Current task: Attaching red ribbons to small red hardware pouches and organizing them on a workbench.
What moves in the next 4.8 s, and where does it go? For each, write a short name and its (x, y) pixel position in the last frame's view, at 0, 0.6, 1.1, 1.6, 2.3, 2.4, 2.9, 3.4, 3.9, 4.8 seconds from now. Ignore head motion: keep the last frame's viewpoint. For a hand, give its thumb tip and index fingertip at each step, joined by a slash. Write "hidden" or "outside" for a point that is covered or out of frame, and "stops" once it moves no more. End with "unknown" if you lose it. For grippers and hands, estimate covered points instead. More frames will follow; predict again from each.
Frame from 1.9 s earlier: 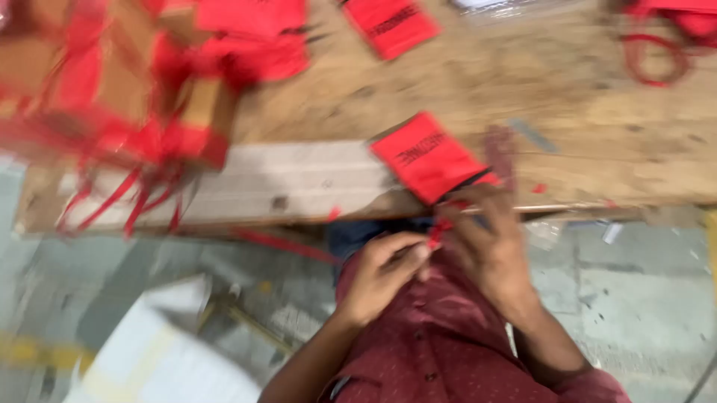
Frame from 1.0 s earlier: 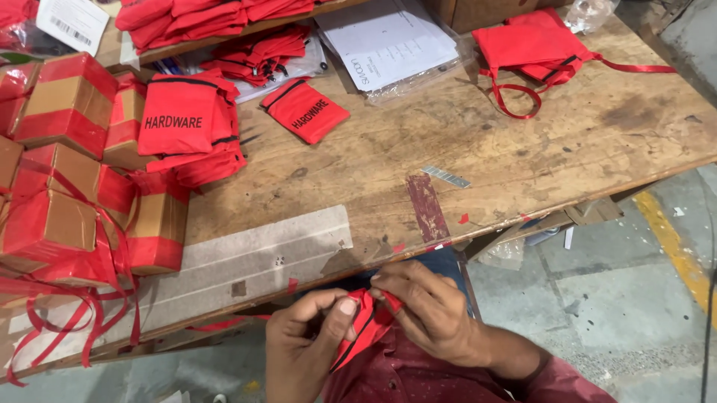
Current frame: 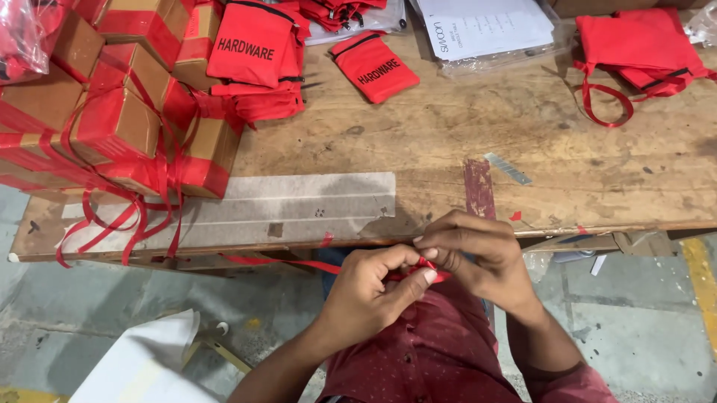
red HARDWARE zip pouch: (423, 269) (404, 265) (416, 276) (417, 263) (421, 286) (416, 277) (413, 259) (421, 270) (400, 267) (426, 285)
long red ribbon: (319, 266) (300, 257) (311, 247) (315, 251) (293, 255) (301, 263) (304, 275) (307, 268) (300, 280) (320, 256)
left hand: (431, 277)/(430, 268) (423, 263)/(425, 243) (419, 249)/(415, 237) (421, 252)/(431, 238) (418, 248)/(412, 238) (412, 248)/(409, 242) (412, 246)/(422, 242) (415, 255)/(415, 253) (418, 256)/(431, 252) (426, 270)/(439, 244)
right hand: (430, 256)/(422, 245) (424, 224)/(418, 222) (427, 244)/(427, 230) (439, 239)/(433, 235) (423, 266)/(415, 239) (415, 263)/(414, 242) (421, 260)/(428, 239) (461, 225)/(461, 232) (434, 272)/(426, 264) (440, 235)/(435, 240)

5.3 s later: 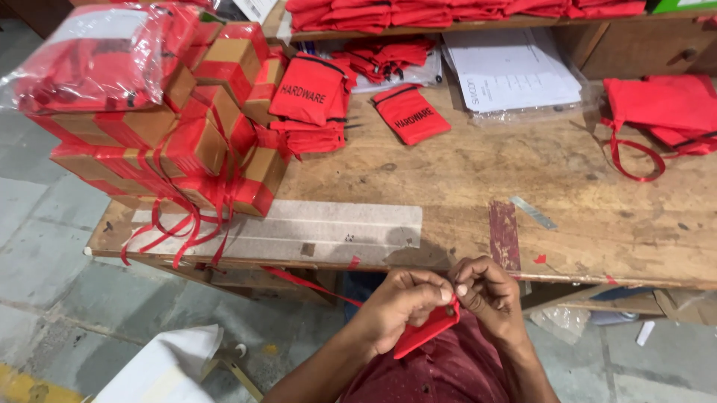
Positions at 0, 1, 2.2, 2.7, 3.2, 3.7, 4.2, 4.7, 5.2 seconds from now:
red HARDWARE zip pouch: (426, 331) (438, 299) (490, 133) (472, 150) stops
long red ribbon: (330, 293) (344, 283) (411, 271) (416, 282) (424, 300) (377, 299) (377, 303) (383, 287) (374, 287)
metal cutter blade: (532, 213) (532, 213) (532, 213) (499, 202) (468, 252) (455, 282) (460, 304) (469, 307) (472, 289)
left hand: (445, 296)/(453, 299) (434, 292)/(439, 289) (405, 276)/(406, 273) (409, 287)/(414, 284) (422, 311)/(420, 301) (444, 313)/(451, 302) (449, 320)/(451, 299) (468, 327)/(485, 304) (461, 314)/(462, 294)
right hand: (458, 289)/(461, 283) (462, 292)/(472, 285) (523, 147)/(512, 132) (504, 243)/(520, 207) (495, 281)/(484, 256) (474, 307)/(473, 299) (467, 325)/(468, 317) (475, 324)/(485, 320) (481, 303)/(491, 308)

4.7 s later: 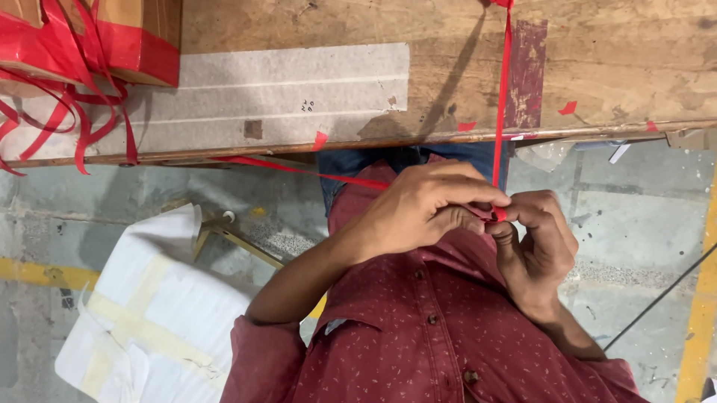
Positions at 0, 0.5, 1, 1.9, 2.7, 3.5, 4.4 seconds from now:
long red ribbon: (364, 182) (353, 184) (354, 177) (354, 179) (352, 180) (355, 184) (340, 180)
metal cutter blade: (488, 213) (494, 182) (485, 178) (523, 176) (485, 183) hidden hidden
left hand: (482, 225)/(510, 198) (474, 214)/(476, 183) (476, 193)/(462, 180) (473, 194)/(455, 180) (473, 194)/(456, 180) (467, 197)/(466, 188) (461, 188)/(454, 180)
right hand: (489, 215)/(504, 212) (499, 186)/(511, 190) (484, 183)/(495, 189) (542, 176)/(543, 184) (493, 180)/(495, 166) (503, 171)/(491, 180) (569, 166)/(544, 182)

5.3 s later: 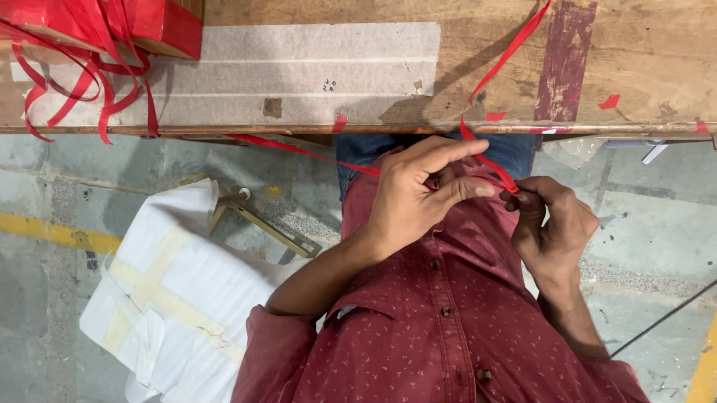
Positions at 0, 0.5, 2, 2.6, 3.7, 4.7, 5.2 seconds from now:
long red ribbon: (358, 168) (358, 167) (279, 172) (275, 176) (312, 193) (311, 192) (237, 227)
metal cutter blade: (506, 195) (501, 167) (701, 111) (561, 215) (496, 178) outside (660, 51)
left hand: (489, 189)/(485, 145) (494, 188)/(481, 175) (376, 174)/(374, 152) (363, 196)/(363, 192) (456, 221)/(503, 127) (428, 170)/(414, 128) (159, 208)/(127, 212)
right hand: (531, 199)/(529, 183) (515, 172)/(510, 170) (710, 160)/(692, 147) (586, 232)/(582, 216) (534, 194)/(534, 184) outside (714, 59)/outside

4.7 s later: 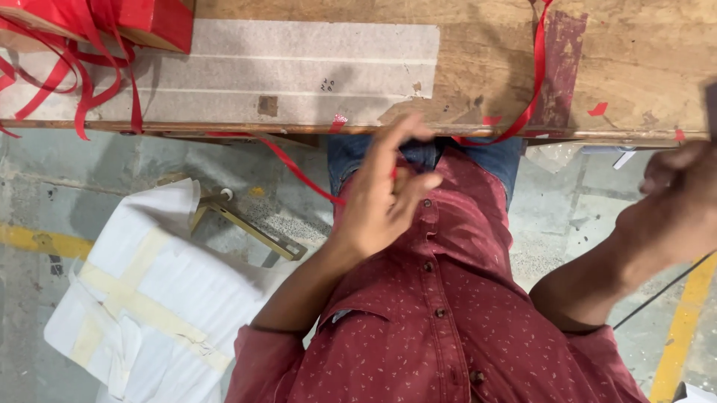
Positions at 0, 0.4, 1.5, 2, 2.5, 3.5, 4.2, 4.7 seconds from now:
long red ribbon: (308, 181) (234, 213) (285, 153) (282, 161) (326, 181) (300, 172) (312, 144) (403, 169)
metal cutter blade: (710, 110) (630, 66) (622, 80) stops
left hand: (423, 165)/(412, 122) (155, 188)/(117, 192) (362, 156)/(352, 137) (353, 160)/(365, 133) (379, 188)/(424, 110) (450, 166)/(457, 145) (463, 151)/(442, 149) outside
right hand: outside/(683, 168) (673, 76)/(684, 53) unknown

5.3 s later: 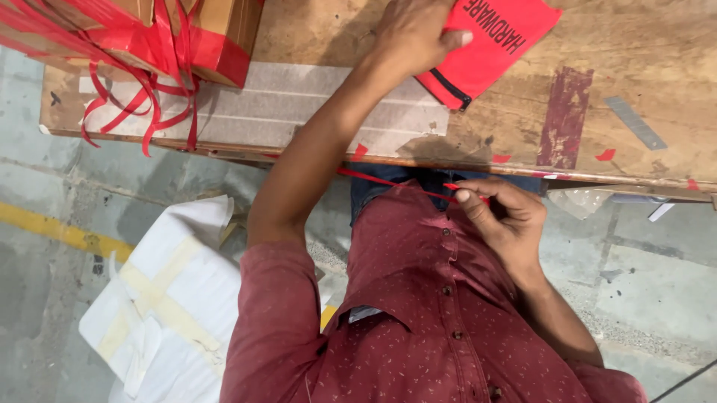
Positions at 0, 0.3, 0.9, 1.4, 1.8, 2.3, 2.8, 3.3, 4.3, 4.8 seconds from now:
red HARDWARE zip pouch: (487, 43) (547, 61) (528, 75) (549, 74) (547, 84) (522, 86) (483, 110) (486, 106) (502, 106) (500, 108)
long red ribbon: (387, 182) (416, 187) (429, 209) (454, 219) (458, 220) (458, 205) (329, 168) (361, 174) (368, 170) (369, 169)
left hand: (470, 31)/outside (481, 124)/(494, 75) (494, 153)/(499, 142) (462, 180)/(502, 162) (473, 181)/(490, 167) (463, 169)/(465, 154) (464, 186)/(464, 174) (466, 189)/(469, 175) (468, 188)/(472, 171) (469, 186)/(470, 179)
right hand: (463, 195)/(463, 186) (473, 192)/(473, 187) (467, 212)/(463, 206) (506, 203)/(499, 199) (518, 197)/(511, 193) (523, 191)/(519, 185) (524, 174)/(519, 166) (520, 175)/(516, 170) (510, 182)/(507, 176) (513, 183)/(509, 177)

